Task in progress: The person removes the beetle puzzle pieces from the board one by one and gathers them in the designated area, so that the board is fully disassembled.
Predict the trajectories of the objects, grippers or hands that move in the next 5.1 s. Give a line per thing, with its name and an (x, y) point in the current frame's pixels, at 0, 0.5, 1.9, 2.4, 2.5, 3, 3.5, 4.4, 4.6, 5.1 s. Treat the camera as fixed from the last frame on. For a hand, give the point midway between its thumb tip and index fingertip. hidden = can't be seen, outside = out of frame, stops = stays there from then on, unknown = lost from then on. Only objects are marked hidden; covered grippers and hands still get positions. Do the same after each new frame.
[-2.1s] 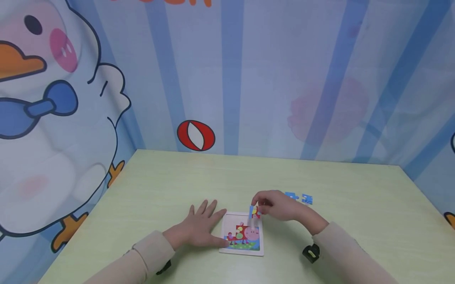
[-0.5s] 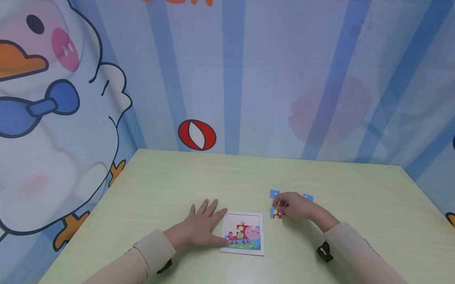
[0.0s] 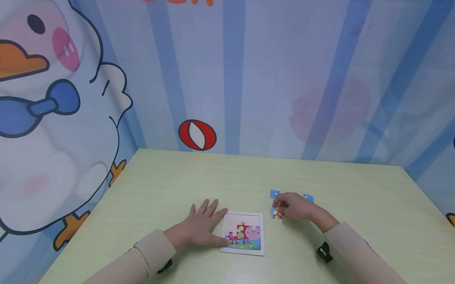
right hand: (272, 205) (271, 198) (239, 218) (239, 221) (239, 222) (240, 226) stops

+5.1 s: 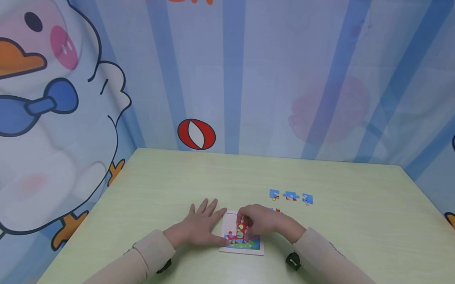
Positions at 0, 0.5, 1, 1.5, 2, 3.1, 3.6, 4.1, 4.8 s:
red puzzle piece with yellow patches: (242, 228) (242, 227) (245, 224) (263, 219) (284, 214) (293, 214) stops
right hand: (240, 225) (239, 221) (243, 217) (260, 211) (279, 208) (285, 206) (284, 206) (284, 207) (281, 200)

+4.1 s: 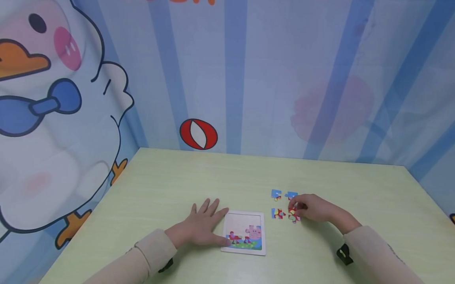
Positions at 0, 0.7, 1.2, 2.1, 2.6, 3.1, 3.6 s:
right hand: (286, 207) (283, 200) (264, 201) (247, 221) (247, 226) stops

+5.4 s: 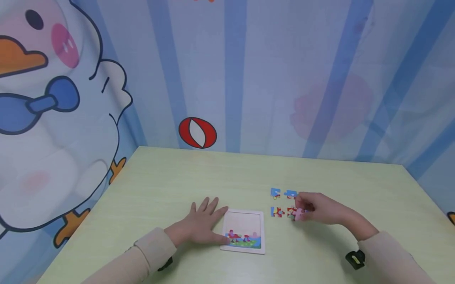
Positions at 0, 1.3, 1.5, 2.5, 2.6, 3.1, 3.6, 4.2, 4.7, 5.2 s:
pink puzzle piece: (300, 214) (309, 215) stops
right hand: (292, 208) (299, 210) (299, 210) (298, 210) (298, 209) (283, 199) (254, 209) (232, 223) (229, 229) (231, 230)

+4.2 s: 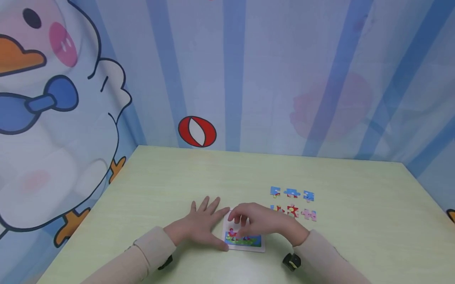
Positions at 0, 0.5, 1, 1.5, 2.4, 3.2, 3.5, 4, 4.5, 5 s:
right hand: (232, 222) (229, 227) (231, 229) stops

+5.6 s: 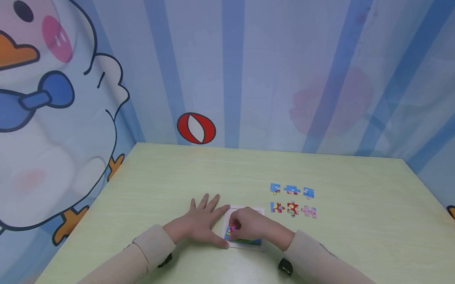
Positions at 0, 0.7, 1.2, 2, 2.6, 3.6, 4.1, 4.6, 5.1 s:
green, blue and red corner puzzle piece: (230, 232) (232, 232) (251, 229) (276, 226) (278, 226) (278, 228) hidden hidden hidden
right hand: (231, 228) (232, 224) (248, 220) (271, 217) (272, 218) (270, 212) (253, 216) (241, 223) (240, 229)

